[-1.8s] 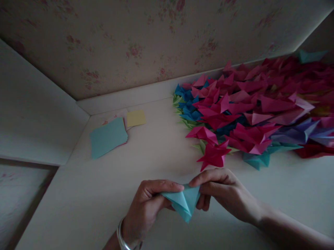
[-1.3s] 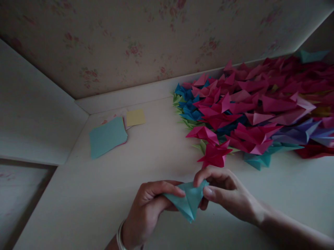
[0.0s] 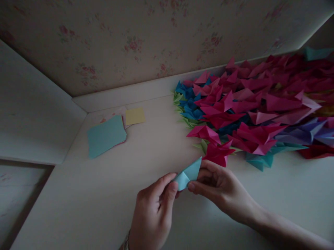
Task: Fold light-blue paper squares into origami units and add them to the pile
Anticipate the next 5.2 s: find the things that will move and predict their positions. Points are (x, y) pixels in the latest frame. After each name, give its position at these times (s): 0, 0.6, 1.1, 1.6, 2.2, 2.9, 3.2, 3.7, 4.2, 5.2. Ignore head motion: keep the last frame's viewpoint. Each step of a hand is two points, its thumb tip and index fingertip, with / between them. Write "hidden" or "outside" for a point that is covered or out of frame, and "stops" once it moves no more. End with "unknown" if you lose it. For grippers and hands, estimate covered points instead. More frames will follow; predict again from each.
light-blue folded origami paper: (187, 176) (184, 183) (188, 189) (192, 196) (191, 203) (187, 188) (187, 189) (187, 193) (189, 209) (183, 194)
left hand: (175, 184)/(179, 176) (177, 183)/(182, 189) (179, 189)/(184, 192) (183, 189)/(187, 197) (186, 194)/(189, 199) (178, 189)/(183, 197) (179, 185)/(182, 195) (183, 188)/(184, 205) (184, 193)/(192, 202) (181, 196)/(187, 179)
right hand: (187, 183)/(187, 176) (184, 193)/(183, 182) (192, 174)/(191, 181) (192, 174)/(192, 185) (188, 185)/(189, 194) (188, 186)/(188, 191) (187, 185)/(189, 199) (187, 196)/(188, 210) (193, 216)/(190, 221) (185, 198)/(185, 174)

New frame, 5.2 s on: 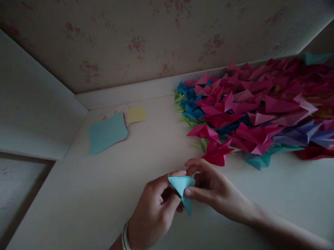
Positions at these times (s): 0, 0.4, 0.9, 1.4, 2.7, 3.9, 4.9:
light-blue folded origami paper: (183, 190) (184, 177) (178, 176) (182, 179) (183, 188) (183, 180) (188, 185)
left hand: (181, 191)/(187, 176) (178, 183)/(183, 166) (178, 182)/(179, 164) (175, 181)/(182, 165) (179, 175)/(180, 170) (182, 180)/(176, 169) (182, 191)/(192, 184)
right hand: (184, 193)/(184, 171) (187, 188)/(182, 171) (188, 193)/(176, 175) (192, 185)/(179, 171) (194, 189)/(178, 184) (192, 180)/(184, 180) (194, 193)/(189, 191)

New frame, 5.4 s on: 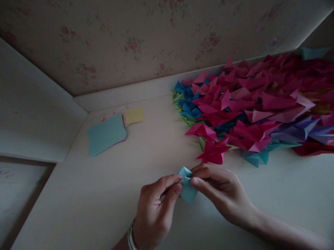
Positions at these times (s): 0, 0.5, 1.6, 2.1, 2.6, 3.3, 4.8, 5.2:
light-blue folded origami paper: (187, 185) (187, 187) (183, 177) (182, 183) (186, 185) (181, 179) (184, 191) (189, 196)
left hand: (180, 186)/(185, 179) (179, 181)/(182, 170) (172, 173)/(172, 171) (179, 174)/(183, 180) (170, 182)/(182, 176) (181, 182)/(186, 190) (189, 191)/(195, 187) (184, 194)/(186, 194)
right hand: (190, 180)/(188, 188) (189, 178)/(189, 183) (190, 174)/(195, 177) (184, 177)/(190, 176) (188, 171)/(189, 174) (189, 180)/(185, 186) (193, 189)/(182, 192) (197, 188)/(195, 193)

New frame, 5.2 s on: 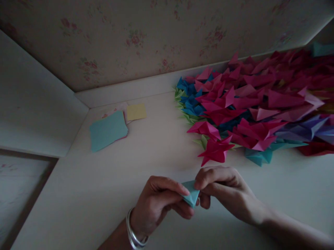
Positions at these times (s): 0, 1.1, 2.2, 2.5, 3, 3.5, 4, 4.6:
light-blue folded origami paper: (191, 192) (181, 180) (186, 173) (186, 174) (187, 173) (185, 185) (188, 177) (186, 175)
left hand: (185, 191)/(188, 191) (185, 180)/(188, 179) (176, 172)/(180, 187) (182, 179)/(178, 197) (181, 175)/(179, 197) (183, 177)/(185, 197) (182, 177)/(191, 197) (183, 175)/(191, 190)
right hand: (199, 185)/(196, 190) (190, 181)/(190, 191) (194, 169)/(203, 197) (194, 172)/(201, 199) (195, 174)/(203, 202) (189, 184)/(198, 208) (188, 180)/(194, 194) (187, 175)/(195, 200)

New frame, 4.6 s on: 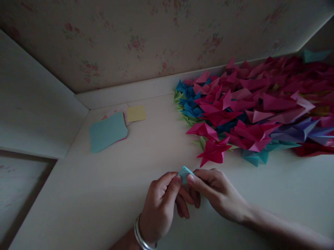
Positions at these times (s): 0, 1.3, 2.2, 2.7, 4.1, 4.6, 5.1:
light-blue folded origami paper: (185, 175) (189, 174) (184, 176) (187, 185) (186, 176) (186, 176) (183, 172)
left hand: (182, 175)/(190, 190) (183, 179)/(189, 179) (175, 175)/(183, 177) (180, 183)/(187, 178) (178, 175)/(185, 178) (179, 175)/(184, 180) (178, 173)/(183, 179)
right hand: (187, 175)/(194, 200) (195, 180)/(187, 171) (191, 173)/(187, 177) (191, 180)/(184, 183) (192, 172)/(188, 175) (193, 169)/(189, 174) (194, 167)/(191, 172)

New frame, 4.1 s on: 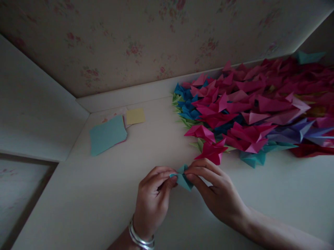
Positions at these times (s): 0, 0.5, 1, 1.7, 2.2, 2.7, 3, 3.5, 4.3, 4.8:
light-blue folded origami paper: (183, 178) (183, 178) (180, 174) (180, 171) (181, 166) (184, 165) (183, 167) (181, 166) (179, 164) (176, 158)
left hand: (175, 177)/(182, 180) (176, 177)/(181, 182) (175, 175)/(179, 181) (168, 173)/(173, 173) (168, 169)/(171, 171) (170, 172)/(173, 173) (167, 171)/(170, 170) (170, 169)/(173, 173) (166, 168)/(169, 169) (164, 166)/(165, 165)
right hand: (188, 174)/(185, 177) (190, 171)/(186, 176) (191, 169)/(187, 174) (192, 173)/(188, 171) (196, 166)/(193, 168) (201, 158)/(197, 162) (200, 162)/(196, 163) (193, 164)/(191, 169) (195, 164)/(188, 163) (191, 164)/(186, 160)

